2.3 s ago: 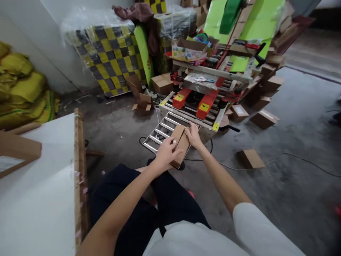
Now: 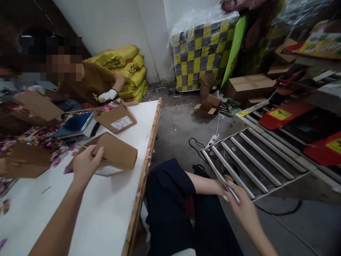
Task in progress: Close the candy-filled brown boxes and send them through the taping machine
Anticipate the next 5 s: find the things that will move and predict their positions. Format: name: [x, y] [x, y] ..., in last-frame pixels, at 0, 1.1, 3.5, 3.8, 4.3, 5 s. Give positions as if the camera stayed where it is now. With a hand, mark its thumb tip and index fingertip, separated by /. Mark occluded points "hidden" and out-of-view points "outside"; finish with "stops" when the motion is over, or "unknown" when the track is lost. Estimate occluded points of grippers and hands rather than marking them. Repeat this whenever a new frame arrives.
brown candy-filled cardboard box: [108, 155] [245, 161] [246, 163] [249, 160] [245, 160] [245, 159]
left hand: [102, 149]/[102, 150] [298, 190]/[299, 183] [244, 167]/[244, 157] [254, 185]/[270, 174] [248, 182]/[255, 166] [246, 178]/[248, 165]
right hand: [223, 192]/[220, 184] [284, 167]/[276, 168] [264, 177]/[270, 173] [267, 183]/[271, 176] [269, 167]/[265, 156] [250, 158]/[247, 159]

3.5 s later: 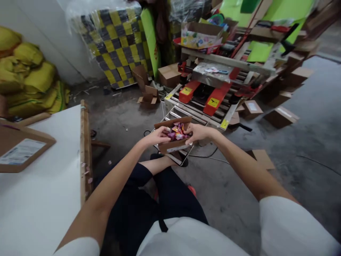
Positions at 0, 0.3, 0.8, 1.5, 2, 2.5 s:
left hand: [170, 139]/[169, 131] [177, 148]/[181, 136] [178, 147]/[178, 134] [175, 146]/[173, 136] [174, 145]/[174, 139] [174, 151]/[169, 129]
right hand: [183, 139]/[187, 135] [185, 142]/[187, 136] [183, 131]/[180, 125] [173, 130]/[174, 132] [176, 131]/[175, 118] [180, 133]/[179, 134]

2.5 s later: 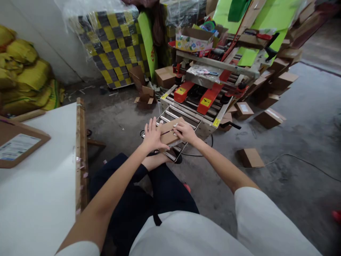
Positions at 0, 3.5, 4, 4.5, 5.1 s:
brown candy-filled cardboard box: [21, 143] outside [122, 145] [171, 134] [171, 134]
left hand: [168, 147]/[164, 127] outside [93, 150]/[110, 145] [150, 138]/[146, 128] [160, 137]/[147, 126]
right hand: [174, 131]/[173, 131] [41, 209]/[36, 212] [152, 140]/[148, 141] [195, 132]/[194, 126] [188, 122]/[189, 118]

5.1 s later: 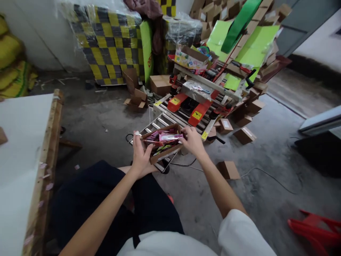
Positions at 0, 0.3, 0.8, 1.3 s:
left hand: [151, 146]/[139, 132] [151, 145]/[144, 137] [161, 149]/[163, 136] [167, 149]/[170, 141]
right hand: [182, 134]/[183, 129] [181, 136]/[182, 131] [174, 148]/[172, 148] [172, 151]/[169, 145]

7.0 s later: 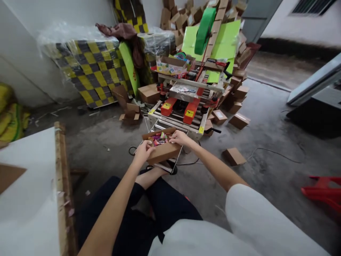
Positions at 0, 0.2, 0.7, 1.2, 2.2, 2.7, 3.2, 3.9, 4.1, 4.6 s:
brown candy-filled cardboard box: [162, 146] [160, 145] [159, 145] [158, 150] [177, 112] [180, 106] hidden hidden hidden hidden
brown candy-filled cardboard box: [10, 176] [10, 176] [10, 176] [10, 176] [10, 176] [10, 176] [10, 176] outside outside outside
left hand: [154, 148]/[152, 145] [153, 147]/[138, 137] [154, 147]/[146, 137] [152, 146]/[146, 142] [137, 168]/[135, 169] [139, 169]/[136, 168] [38, 199]/[37, 197] unknown
right hand: [168, 140]/[171, 142] [169, 140]/[167, 136] [163, 144]/[161, 147] [162, 145]/[160, 140] [170, 115]/[170, 109] [145, 190]/[145, 173] [155, 184]/[151, 173] [154, 185]/[150, 175] [152, 189]/[148, 175] [148, 187]/[143, 176]

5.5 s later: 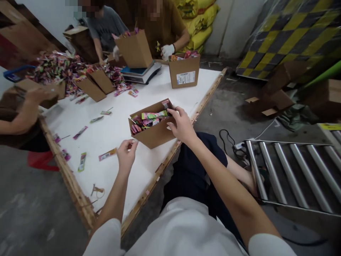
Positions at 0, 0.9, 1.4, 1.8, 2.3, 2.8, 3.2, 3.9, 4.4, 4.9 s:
brown candy-filled cardboard box: [153, 124] [156, 124] [156, 124] [156, 124] [156, 124] [156, 124] [156, 123] [155, 123] [156, 125] [161, 134]
small white and pink packet: hidden [172, 158] [176, 155] [176, 153] [157, 156] [131, 186] [131, 186] [131, 186] hidden hidden
left hand: [136, 142]/[134, 143] [158, 157]/[163, 161] [165, 154]/[165, 156] [171, 153]/[171, 153] [159, 154]/[155, 155] [127, 138]/[123, 134] [145, 125]/[141, 117] [138, 120]/[141, 118] [142, 125]/[137, 123] [140, 123]/[144, 126]
right hand: [170, 123]/[167, 109] [176, 154]/[172, 149] [180, 154]/[178, 148] [181, 152]/[179, 148] [176, 158]/[177, 152] [178, 121]/[180, 109] [162, 124]/[162, 123] [156, 122]/[152, 123] [154, 118]/[150, 115] [148, 144]/[147, 127]

